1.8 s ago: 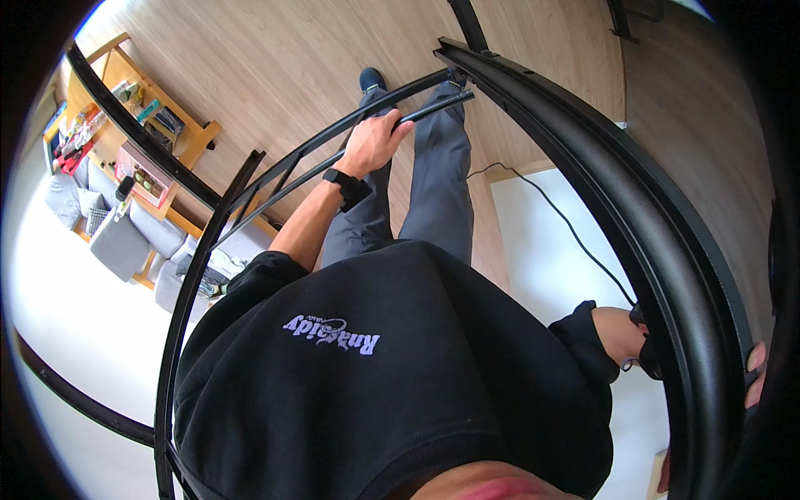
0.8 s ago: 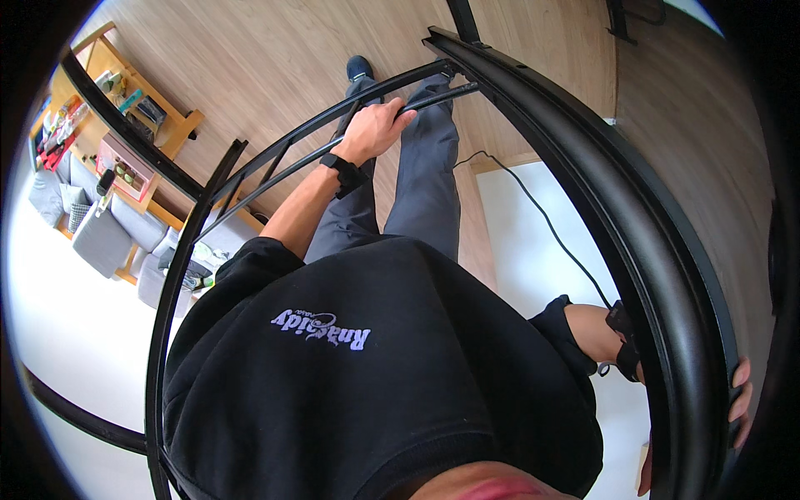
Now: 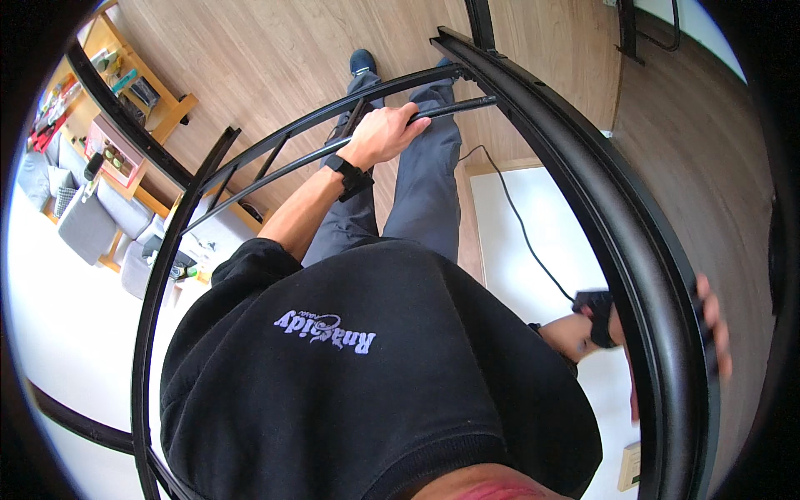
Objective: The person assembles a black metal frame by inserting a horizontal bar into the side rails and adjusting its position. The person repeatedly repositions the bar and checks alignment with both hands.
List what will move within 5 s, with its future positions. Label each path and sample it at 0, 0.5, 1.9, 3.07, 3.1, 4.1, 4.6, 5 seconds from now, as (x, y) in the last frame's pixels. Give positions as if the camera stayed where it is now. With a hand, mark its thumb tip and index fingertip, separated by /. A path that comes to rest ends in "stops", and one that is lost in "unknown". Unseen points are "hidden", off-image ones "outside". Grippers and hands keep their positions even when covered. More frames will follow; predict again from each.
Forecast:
thin black metal bar with prongs: (331, 147) (343, 136) (349, 153) (281, 64) (270, 84) (269, 107) stops
black metal end frame with thick posts: (619, 206) (617, 190) (574, 138) (511, 16) (512, 27) (494, 2) stops
black beam with end brackets: (325, 112) (337, 102) (255, 24) stops
left hand: (427, 120)/(409, 121) (430, 110)/(415, 115) (466, 139)/(459, 134) (434, 30)/(430, 27) (436, 34)/(432, 30) (442, 69)/(438, 61) (437, 75)/(434, 65) (439, 67)/(440, 56)
right hand: (635, 426)/(718, 377) (617, 380)/(713, 295) (621, 377)/(708, 307) (601, 270)/(711, 171) (594, 281)/(709, 180) (653, 310)/(759, 201) (673, 282)/(765, 195) (671, 261)/(763, 189)

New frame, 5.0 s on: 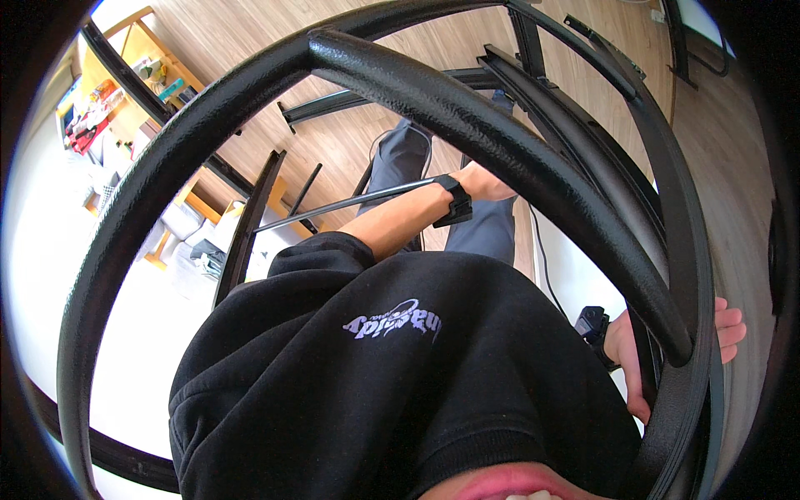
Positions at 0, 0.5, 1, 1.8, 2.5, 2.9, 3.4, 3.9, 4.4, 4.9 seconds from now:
thin black metal bar with prongs: (385, 192) (384, 193) (384, 192) (386, 189) (403, 181) (405, 181) (395, 186) stops
black metal end frame with thick posts: (606, 175) (607, 172) (652, 207) (692, 248) (699, 217) (717, 222) (710, 204) (727, 190) (721, 176) (705, 168)
left hand: (538, 179)/(537, 163) (539, 179)/(536, 163) (537, 177)/(535, 161) (526, 175)/(523, 163) (500, 173)/(504, 157) (489, 174)/(491, 159) (481, 177)/(472, 174) (474, 177)/(468, 169) (475, 179)/(473, 166) (466, 175)/(459, 173)

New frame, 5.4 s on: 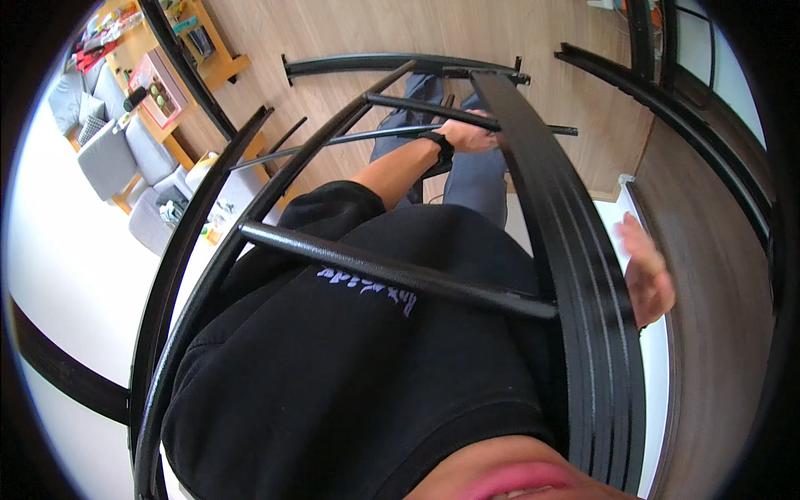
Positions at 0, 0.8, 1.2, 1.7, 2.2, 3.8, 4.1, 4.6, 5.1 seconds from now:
thin black metal bar with prongs: (400, 130) (412, 134) (402, 134) (405, 133) (410, 133) (401, 119) (409, 116) stops
ribbed black beam with guard rail: (588, 275) (648, 198) (680, 193) (732, 194) hidden hidden (720, 84) (650, 11) (581, 0)
left hand: (497, 141)/(496, 134) (512, 142)/(506, 129) (511, 144)/(503, 132) (509, 146)/(502, 133) (505, 146)/(501, 131) (504, 125)/(498, 111) (505, 124)/(499, 111) (507, 124)/(503, 109) (513, 127)/(505, 114)
right hand: (622, 306)/(658, 262) (686, 283)/(700, 257) (723, 364)/(749, 333) unknown

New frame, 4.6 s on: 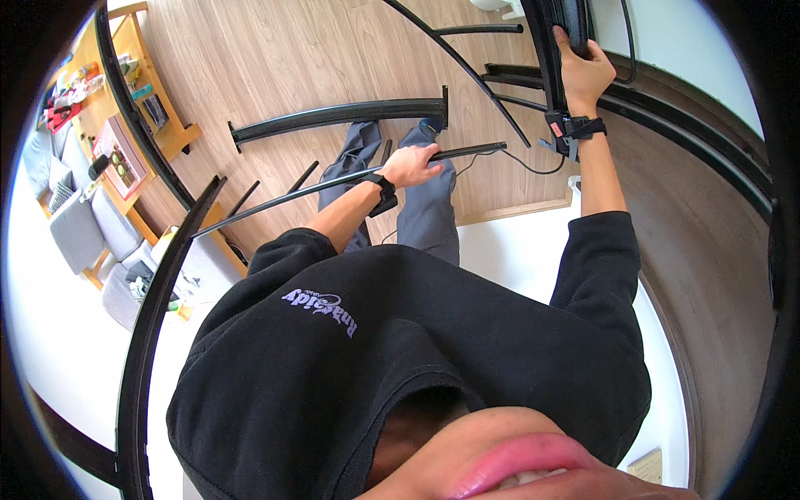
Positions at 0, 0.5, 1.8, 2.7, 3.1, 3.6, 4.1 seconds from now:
thin black metal bar with prongs: (352, 176) (354, 178) (363, 178) (366, 174) (334, 182) (328, 176) (329, 173)
ribbed black beam with guard rail: (556, 25) (495, 30) (469, 40) (460, 62) (419, 38) (427, 48) (435, 54)
left hand: (441, 168)/(435, 153) (446, 169)/(437, 158) (445, 177)/(438, 164) (444, 169)/(437, 159) (451, 161)/(442, 156) (257, 242)/(239, 237) outside
right hand: (554, 31)/(566, 44) (497, 37)/(515, 42) (483, 62)/(493, 60) (487, 62)/(493, 66) (493, 149)/(490, 137) (487, 150)/(501, 141) (490, 150)/(497, 141)

